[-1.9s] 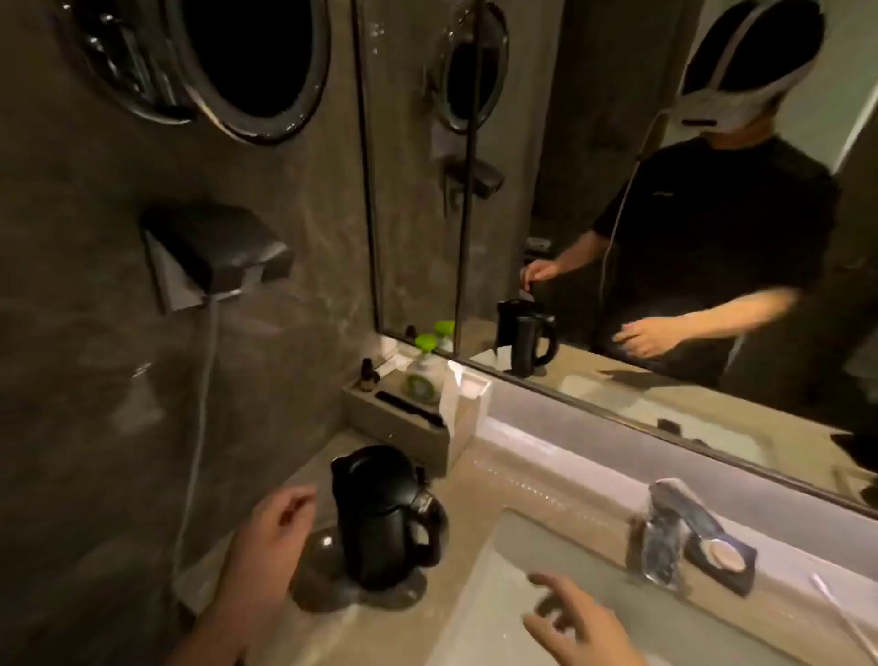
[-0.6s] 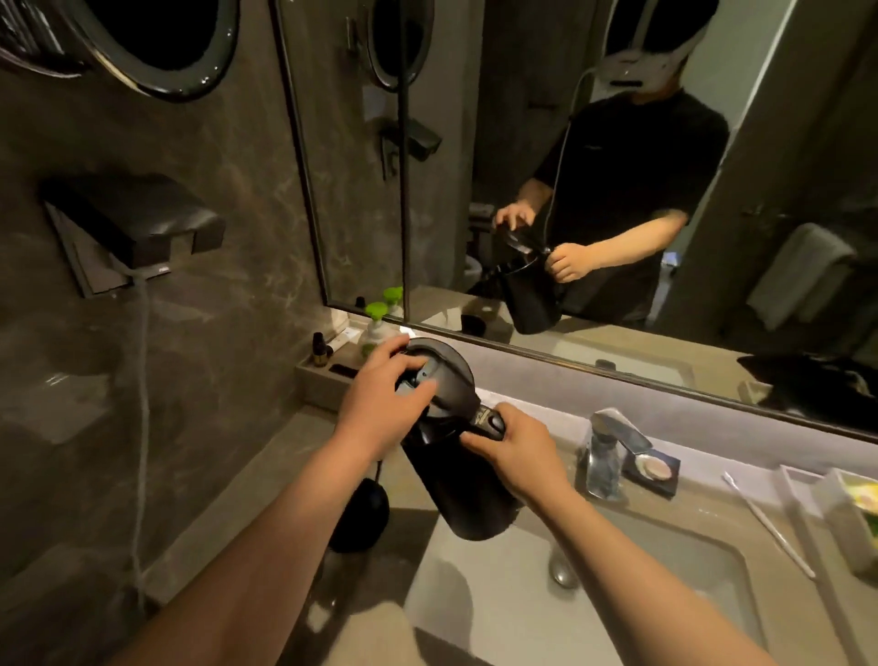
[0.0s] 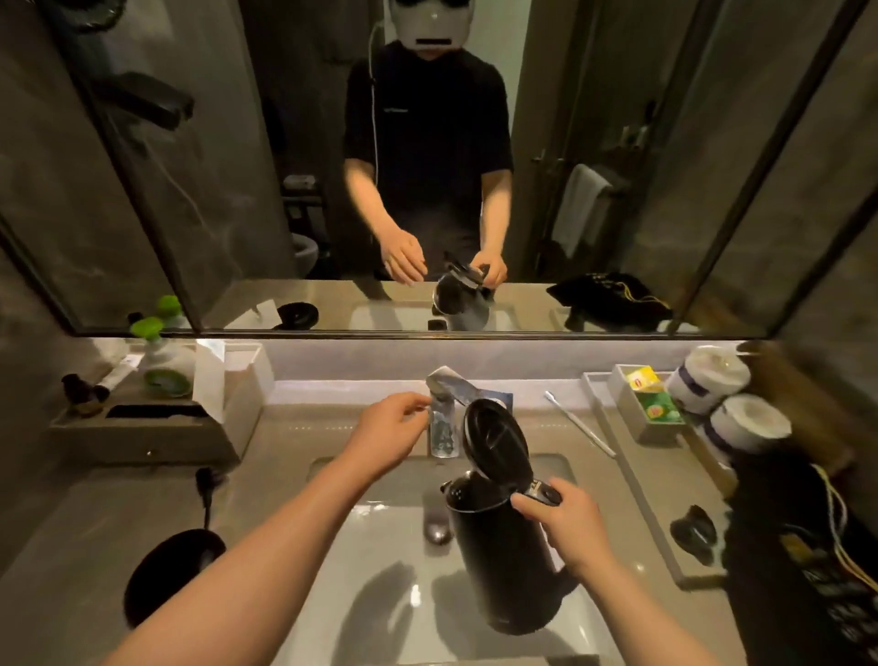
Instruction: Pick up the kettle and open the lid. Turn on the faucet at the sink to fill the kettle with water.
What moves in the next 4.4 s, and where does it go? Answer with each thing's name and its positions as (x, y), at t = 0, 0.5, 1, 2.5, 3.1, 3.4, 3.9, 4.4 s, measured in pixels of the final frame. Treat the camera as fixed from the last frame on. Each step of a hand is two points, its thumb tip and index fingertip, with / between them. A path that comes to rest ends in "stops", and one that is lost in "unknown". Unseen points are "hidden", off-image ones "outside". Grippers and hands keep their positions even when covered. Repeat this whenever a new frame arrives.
black electric kettle: (502, 547) (479, 519) (466, 505) stops
left hand: (425, 414)/(432, 402) (462, 410)/(465, 389) (463, 394)/(464, 387) (444, 414)/(455, 376) stops
right hand: (511, 501)/(528, 511) (501, 490)/(515, 500) (494, 480)/(505, 495) (490, 477)/(499, 486) stops

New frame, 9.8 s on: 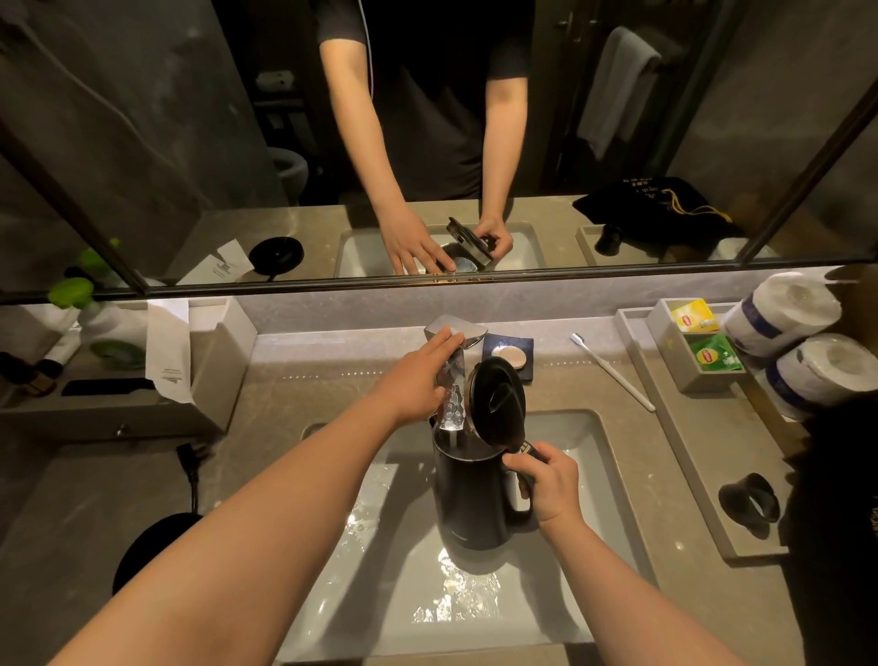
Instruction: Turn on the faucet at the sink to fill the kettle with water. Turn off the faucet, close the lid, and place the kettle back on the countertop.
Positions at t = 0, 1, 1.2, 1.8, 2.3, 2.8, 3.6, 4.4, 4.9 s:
black electric kettle: (475, 485) (473, 483) (472, 483) (470, 483) (466, 484) (472, 489) (427, 532) (143, 589) (63, 577)
left hand: (439, 390)/(462, 330) (438, 387)/(461, 330) (443, 376)/(460, 328) (438, 371)/(460, 332) (432, 374)/(461, 333) (443, 351)/(456, 327) (365, 453)/(355, 409) (33, 576)/(36, 546) outside
right hand: (504, 459)/(516, 470) (501, 459)/(515, 470) (500, 460)/(515, 470) (499, 461)/(517, 471) (495, 465)/(515, 473) (502, 472)/(527, 480) (472, 519)/(498, 517) (205, 540)/(225, 520) (110, 533)/(133, 514)

